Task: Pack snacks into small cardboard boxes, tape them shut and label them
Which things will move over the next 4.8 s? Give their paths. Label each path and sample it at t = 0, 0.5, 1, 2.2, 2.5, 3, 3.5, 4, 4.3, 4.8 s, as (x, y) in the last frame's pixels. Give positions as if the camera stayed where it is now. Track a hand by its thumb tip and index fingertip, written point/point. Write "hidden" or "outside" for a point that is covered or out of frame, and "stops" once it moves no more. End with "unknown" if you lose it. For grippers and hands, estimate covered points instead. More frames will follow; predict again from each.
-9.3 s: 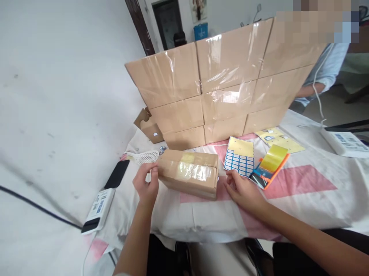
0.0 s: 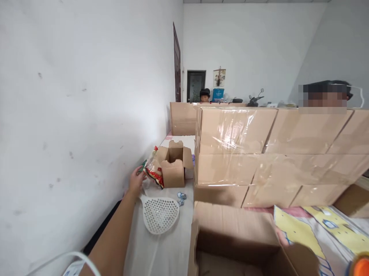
small cardboard box with notched flaps: (239, 245) (239, 245) outside hidden outside outside outside outside outside outside

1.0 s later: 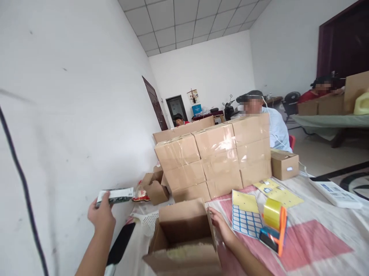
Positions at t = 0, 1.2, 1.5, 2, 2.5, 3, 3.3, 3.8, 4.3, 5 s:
small cardboard box with notched flaps: (183, 239) (180, 269) (182, 253) (167, 262) (174, 257) (179, 257) (186, 253) (204, 244) (204, 236) (206, 235)
white and green snack packet: hidden (187, 219) (193, 260) (181, 258) (185, 262) (206, 260) stops
right hand: (212, 214)/(206, 211) (185, 247)/(175, 214) outside/(175, 256) (178, 271)/(169, 251) (183, 269)/(176, 258) (171, 268)/(169, 248) (221, 225)/(214, 218) (228, 230)/(226, 215) (232, 228)/(229, 214) (237, 247)/(224, 235)

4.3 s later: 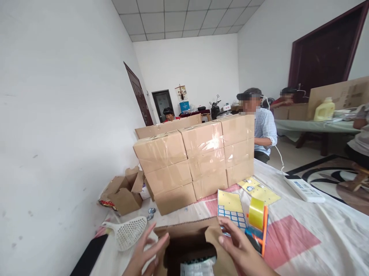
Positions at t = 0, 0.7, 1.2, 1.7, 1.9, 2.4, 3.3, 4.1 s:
small cardboard box with notched flaps: (190, 249) (192, 252) (193, 252) (192, 252) (193, 255) (199, 266) (193, 255) (190, 267)
orange tape dispenser with yellow roll: (257, 224) (257, 224) (257, 224) (257, 224) (257, 224) (257, 224) (257, 221) (286, 243)
right hand: (220, 237)/(216, 219) (228, 264)/(213, 248) outside/(213, 248) (220, 269)/(212, 224) (223, 256)/(215, 222) (222, 240)/(216, 221) (258, 214)/(257, 217) (278, 230)/(269, 235)

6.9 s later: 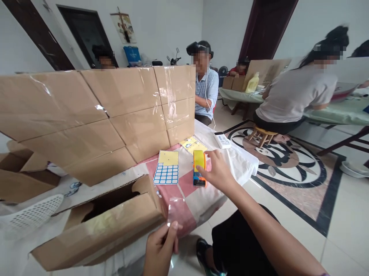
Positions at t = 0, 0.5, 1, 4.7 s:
small cardboard box with notched flaps: (104, 226) (104, 226) (121, 216) (119, 211)
orange tape dispenser with yellow roll: (199, 168) (190, 159) stops
strip of clear tape: (175, 209) (172, 212) (132, 194) (125, 205)
left hand: (177, 221)/(181, 238) (178, 222)/(177, 237) (93, 217)/(89, 200) unknown
right hand: (196, 169)/(200, 161) (180, 221)/(175, 232) (136, 194)/(137, 204) (150, 227)/(136, 201)

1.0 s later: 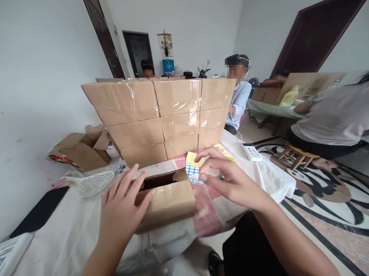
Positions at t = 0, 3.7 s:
strip of clear tape: (199, 176) (173, 189)
right hand: (202, 177)/(203, 185) (191, 213)/(180, 189)

